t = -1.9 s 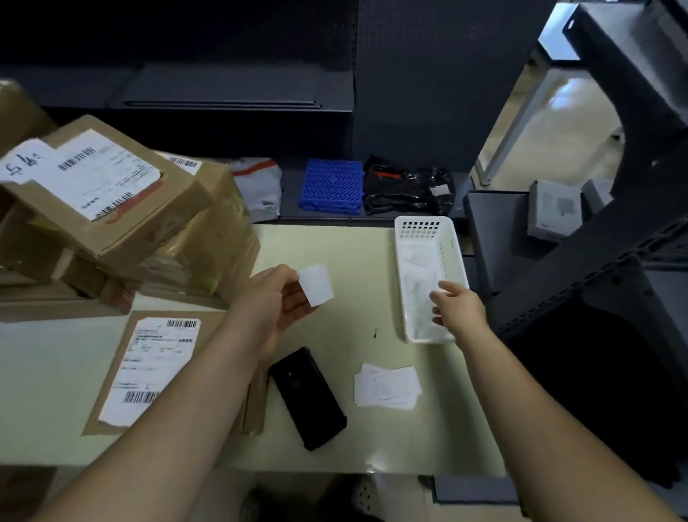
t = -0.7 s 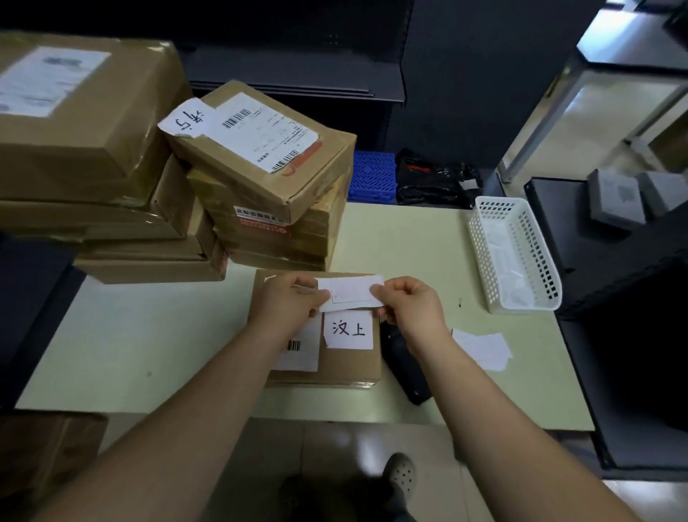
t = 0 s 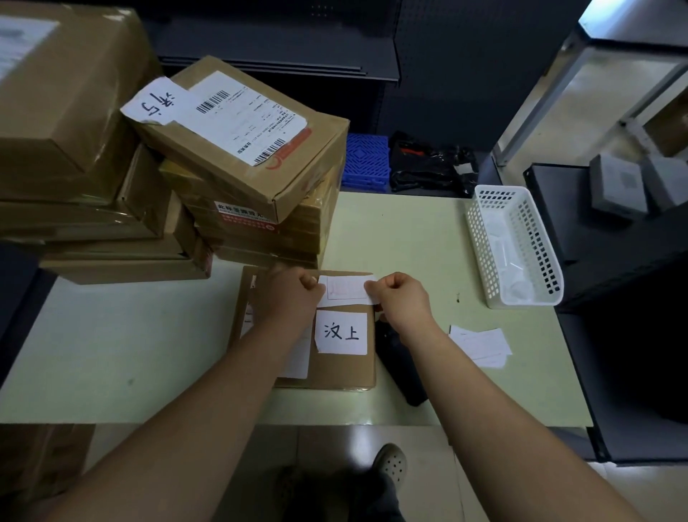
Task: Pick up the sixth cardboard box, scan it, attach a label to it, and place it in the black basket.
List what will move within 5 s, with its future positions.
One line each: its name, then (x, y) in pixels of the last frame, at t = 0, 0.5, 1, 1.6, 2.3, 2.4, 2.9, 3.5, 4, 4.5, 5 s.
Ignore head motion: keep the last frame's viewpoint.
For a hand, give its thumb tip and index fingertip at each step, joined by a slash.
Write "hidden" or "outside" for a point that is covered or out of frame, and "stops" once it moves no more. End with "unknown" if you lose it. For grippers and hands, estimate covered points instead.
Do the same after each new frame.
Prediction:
small cardboard box with handwritten note: (312, 336) (312, 336) (302, 339) (291, 367) hidden hidden hidden hidden outside outside outside
left hand: (321, 282)/(314, 288) (325, 293)/(317, 274) (280, 333)/(253, 287) (253, 408)/(222, 345) unknown
right hand: (371, 284)/(379, 293) (360, 297)/(363, 286) (379, 329)/(370, 329) (340, 420)/(351, 352) outside unknown

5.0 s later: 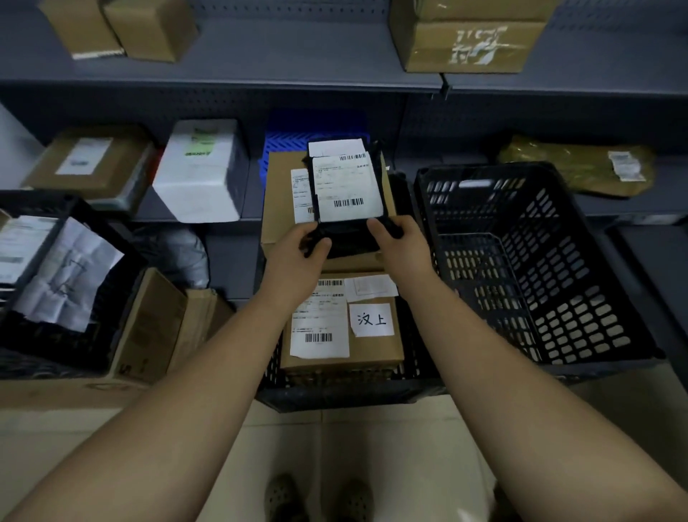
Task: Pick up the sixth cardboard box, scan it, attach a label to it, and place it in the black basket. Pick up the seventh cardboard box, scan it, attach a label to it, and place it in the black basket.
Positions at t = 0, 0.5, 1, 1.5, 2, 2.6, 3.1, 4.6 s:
black plastic parcel: (346, 196) (365, 259) (349, 312) (334, 303) (341, 309) outside hidden hidden
left hand: (327, 238)/(321, 224) (343, 318)/(338, 305) (296, 308)/(275, 293) (298, 324)/(269, 315) (309, 328)/(287, 300) outside unknown
right hand: (370, 218)/(379, 220) (398, 290)/(415, 302) (410, 303)/(412, 303) (391, 298)/(414, 277) (395, 312)/(419, 279) outside unknown

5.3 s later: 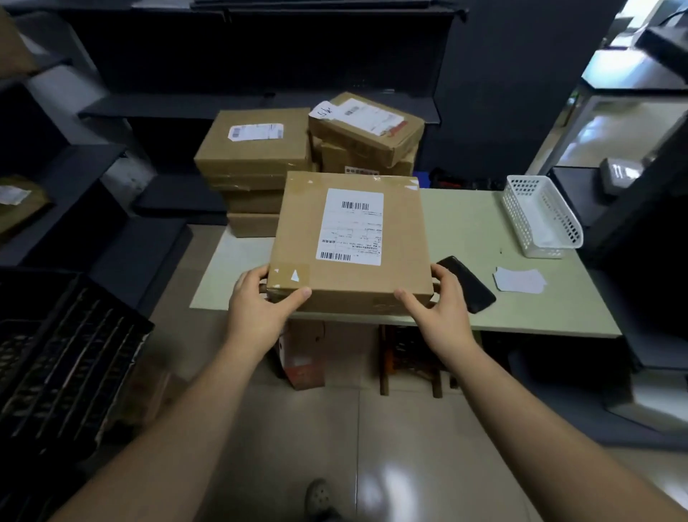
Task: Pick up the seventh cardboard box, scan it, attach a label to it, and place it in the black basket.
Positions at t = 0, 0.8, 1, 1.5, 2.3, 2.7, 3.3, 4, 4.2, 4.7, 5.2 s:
square cardboard box with shipping label: (350, 237) (387, 248) (394, 245) (412, 242) stops
black handheld scanner: (469, 283) (469, 283) (453, 282) (459, 275) (466, 253) (469, 274) (468, 282) stops
white sticker label: (520, 280) (520, 280) (520, 280) (520, 280) (520, 280) (520, 280) (517, 282) (519, 266) (505, 256) (439, 204) (453, 160)
left hand: (305, 290)/(275, 267) (353, 296)/(333, 283) (359, 291)/(331, 277) (368, 289)/(340, 276) (353, 290)/(332, 281) (383, 273)/(367, 259) (432, 261)/(418, 245) (447, 257)/(430, 239) (447, 245)/(428, 231) (432, 192)/(431, 193) (477, 175)/(466, 163)
right hand: (397, 289)/(422, 264) (428, 286)/(437, 272) (455, 287)/(467, 270) (465, 285)/(467, 261) (477, 257)/(453, 233) (468, 289)/(471, 263) (525, 279)/(544, 275) (545, 260)/(544, 262) (529, 249)/(529, 251) (462, 201)/(470, 198) (472, 177)/(474, 175)

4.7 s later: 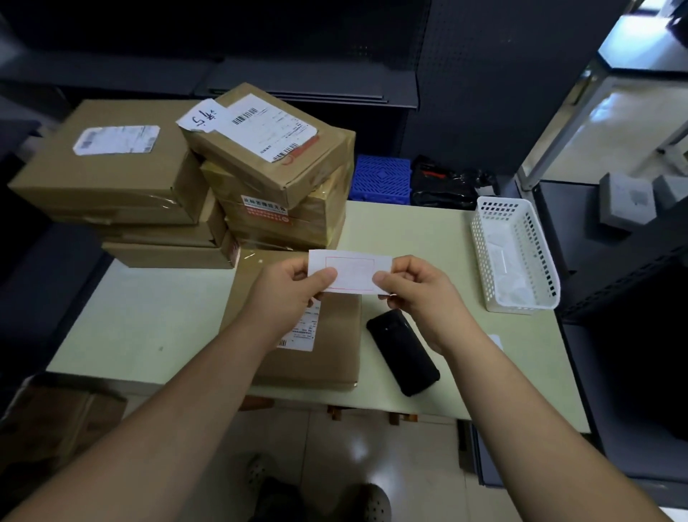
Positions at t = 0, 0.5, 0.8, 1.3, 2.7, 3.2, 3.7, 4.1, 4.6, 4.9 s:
white sticker label: (349, 272) (360, 220) (380, 214) (394, 241) (409, 242) (411, 243) (410, 244) (437, 213) (452, 252) (471, 180)
left hand: (330, 265)/(333, 261) (379, 263)/(370, 235) (394, 260)/(381, 224) (411, 239)/(411, 214) (420, 245)/(420, 226) (426, 243)/(426, 225) (429, 245)/(424, 229) (434, 258)/(431, 237) (468, 257)/(479, 242) (454, 223)/(464, 208)
right hand: (374, 278)/(385, 277) (379, 257)/(380, 256) (403, 250)/(393, 245) (426, 237)/(399, 235) (434, 254)/(433, 252) (436, 256)/(438, 253) (436, 254)/(443, 255) (439, 257)/(437, 260) (464, 259)/(475, 264) (457, 223)/(459, 224)

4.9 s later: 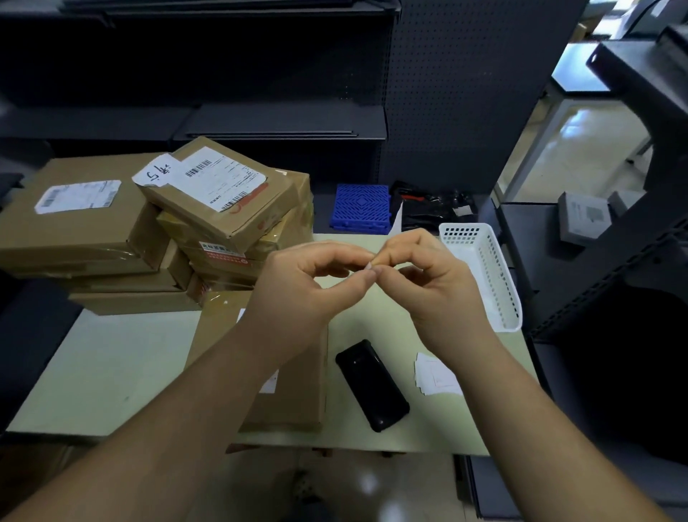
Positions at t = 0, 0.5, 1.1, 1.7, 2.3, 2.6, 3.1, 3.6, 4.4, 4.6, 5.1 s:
square cardboard box with shipping label: (282, 377) (282, 377) (282, 377) (282, 377) (282, 377) (282, 377) (263, 356) (247, 375) (235, 374) (240, 373) (254, 372)
white sticker label: (394, 224) (345, 208) (403, 230) (425, 277) (381, 287) (308, 313) (290, 317) (303, 343) (285, 359) (285, 352) (288, 353)
translucent label backing paper: hidden hidden (419, 256) (474, 294) stops
left hand: (368, 270)/(378, 256) (345, 224)/(357, 216) (406, 243)/(415, 244) (407, 270)/(415, 271) (358, 283)/(355, 281) (278, 315)/(283, 322) (222, 331)/(219, 321) (230, 405)/(222, 349) (236, 417)/(206, 369) (203, 414)/(185, 362) (198, 401)/(184, 355)
right hand: (372, 270)/(368, 273) (350, 226)/(349, 234) (422, 251)/(418, 249) (495, 294)/(491, 289) (389, 289)/(380, 281) (326, 307)/(313, 306) (312, 317)/(310, 316) (328, 340)/(327, 345) (309, 356)/(306, 356) (307, 351)/(305, 352) (309, 356)/(310, 357)

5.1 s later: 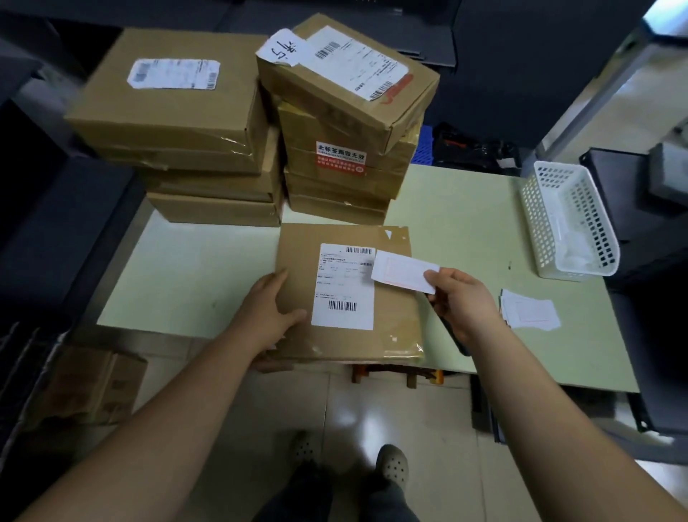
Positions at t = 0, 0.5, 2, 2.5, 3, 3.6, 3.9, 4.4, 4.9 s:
square cardboard box with shipping label: (346, 291) (348, 286) (352, 280) (352, 280) (352, 280) (352, 283) (351, 283) (321, 290) outside
white sticker label: (405, 271) (399, 241) (293, 300) (298, 330) (295, 333) (287, 341) stops
left hand: (303, 311)/(282, 266) (304, 301)/(285, 257) (282, 306)/(280, 305) (281, 316)/(276, 326) (278, 322)/(270, 310) (293, 351)/(276, 290) (298, 348)/(275, 289) (264, 398)/(217, 327) outside
right hand: (426, 276)/(424, 277) (418, 246)/(417, 248) (329, 305)/(339, 305) (336, 325)/(345, 328) (335, 324)/(344, 312) (388, 338)/(416, 300) (381, 356)/(395, 306) (393, 383)/(406, 310) outside

